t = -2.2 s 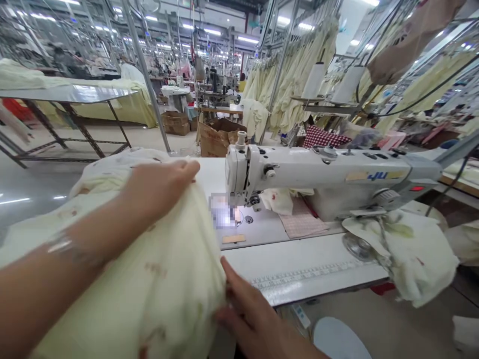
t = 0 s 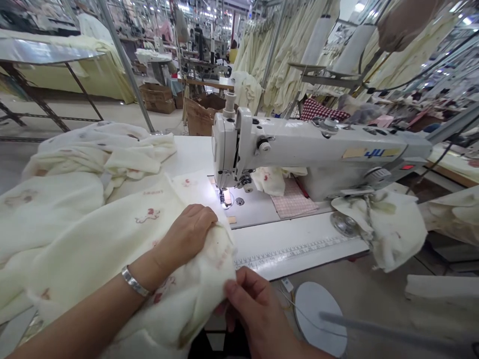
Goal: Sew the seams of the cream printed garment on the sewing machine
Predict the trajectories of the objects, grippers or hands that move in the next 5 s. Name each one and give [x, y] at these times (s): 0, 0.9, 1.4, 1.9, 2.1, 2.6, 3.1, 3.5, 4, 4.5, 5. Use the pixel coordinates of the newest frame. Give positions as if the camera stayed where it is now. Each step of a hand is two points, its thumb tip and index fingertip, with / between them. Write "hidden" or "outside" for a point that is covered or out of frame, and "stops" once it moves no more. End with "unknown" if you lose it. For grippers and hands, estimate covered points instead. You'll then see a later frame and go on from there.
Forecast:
cream printed garment: [142, 259] [154, 251] [143, 245] [150, 220] [152, 219] [156, 215] [154, 208] [154, 198] [133, 236] [128, 216] [138, 214]
left hand: [210, 220]/[214, 228] [223, 212]/[221, 221] [224, 234]/[229, 224] [219, 220]/[224, 207] [218, 221]/[225, 206] [220, 222]/[231, 221] [217, 211]/[226, 210] [214, 192]/[212, 195] [213, 237]/[226, 226] unknown
right hand: [227, 281]/[230, 299] [242, 267]/[232, 272] [241, 253]/[234, 260] [231, 229]/[225, 235] [232, 230]/[225, 235] [232, 235]/[227, 238] [230, 223]/[226, 226] [224, 210]/[221, 205] [123, 244]/[110, 226] [220, 258]/[224, 248] [232, 233]/[227, 229]

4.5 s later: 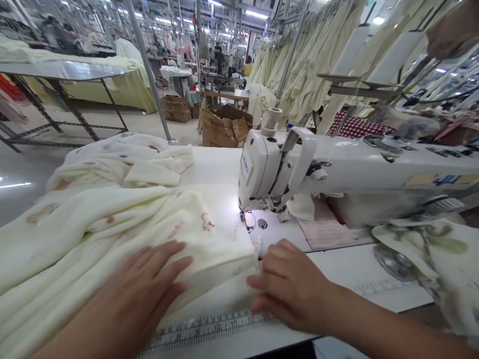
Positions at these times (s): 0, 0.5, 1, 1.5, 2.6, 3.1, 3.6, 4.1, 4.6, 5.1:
cream printed garment: [142, 244] [179, 237] [201, 237] [215, 236] [199, 221] [194, 261] [196, 272] [215, 276] [226, 268] [237, 251]
right hand: [249, 310]/[250, 291] [257, 268]/[250, 260] [273, 262]/[264, 259] [268, 244]/[272, 250] unknown

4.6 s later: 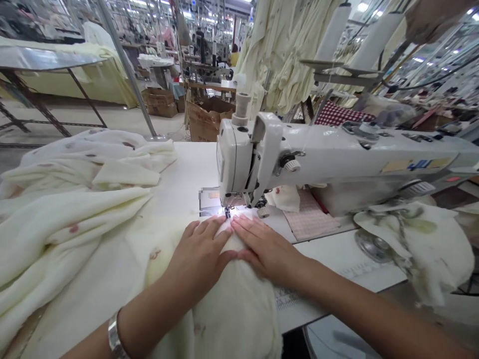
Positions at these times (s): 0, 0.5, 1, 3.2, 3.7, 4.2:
cream printed garment: [180, 279] [198, 257] [191, 230] hidden hidden hidden
left hand: [232, 249]/[231, 231] [234, 246]/[233, 227] [236, 232]/[223, 220] unknown
right hand: [238, 256]/[230, 229] [241, 252]/[237, 221] [240, 232]/[240, 221] unknown

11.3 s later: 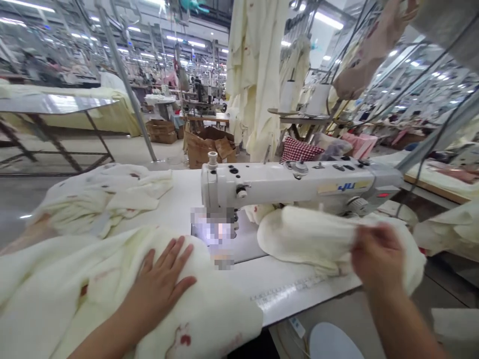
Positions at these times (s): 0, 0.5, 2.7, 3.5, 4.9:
cream printed garment: [127, 289] [35, 343] [107, 285] [124, 284] [163, 261]
cream pocket fabric piece: [318, 237] [233, 344] [193, 306] [208, 312] [215, 294]
left hand: [188, 274]/[190, 248] outside/[234, 305] [192, 243]/[193, 253] [207, 262]/[209, 252] [215, 269]/[218, 253]
right hand: [332, 223]/[324, 226] [269, 275]/[266, 257] unknown

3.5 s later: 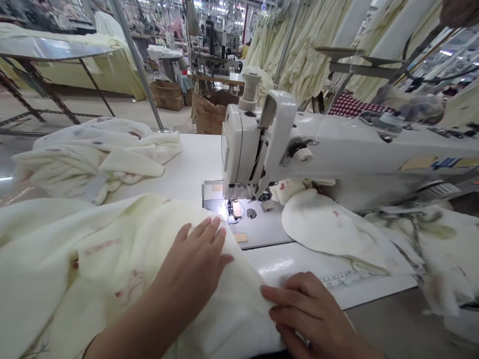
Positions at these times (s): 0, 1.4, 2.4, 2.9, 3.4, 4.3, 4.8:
cream printed garment: [112, 274] [169, 244] [123, 202] [48, 294] hidden hidden hidden
cream pocket fabric piece: [228, 309] [236, 291] [197, 214] [202, 287] outside hidden hidden
left hand: [223, 244]/[226, 232] [234, 254]/[236, 234] [208, 179]/[217, 175] [206, 208]/[206, 210] outside/[153, 332] [105, 315]/[129, 286] unknown
right hand: [287, 316]/[274, 320] [275, 295]/[275, 285] [231, 225]/[227, 224] [254, 272]/[251, 255] [286, 338]/[270, 332] [282, 298]/[277, 291] unknown

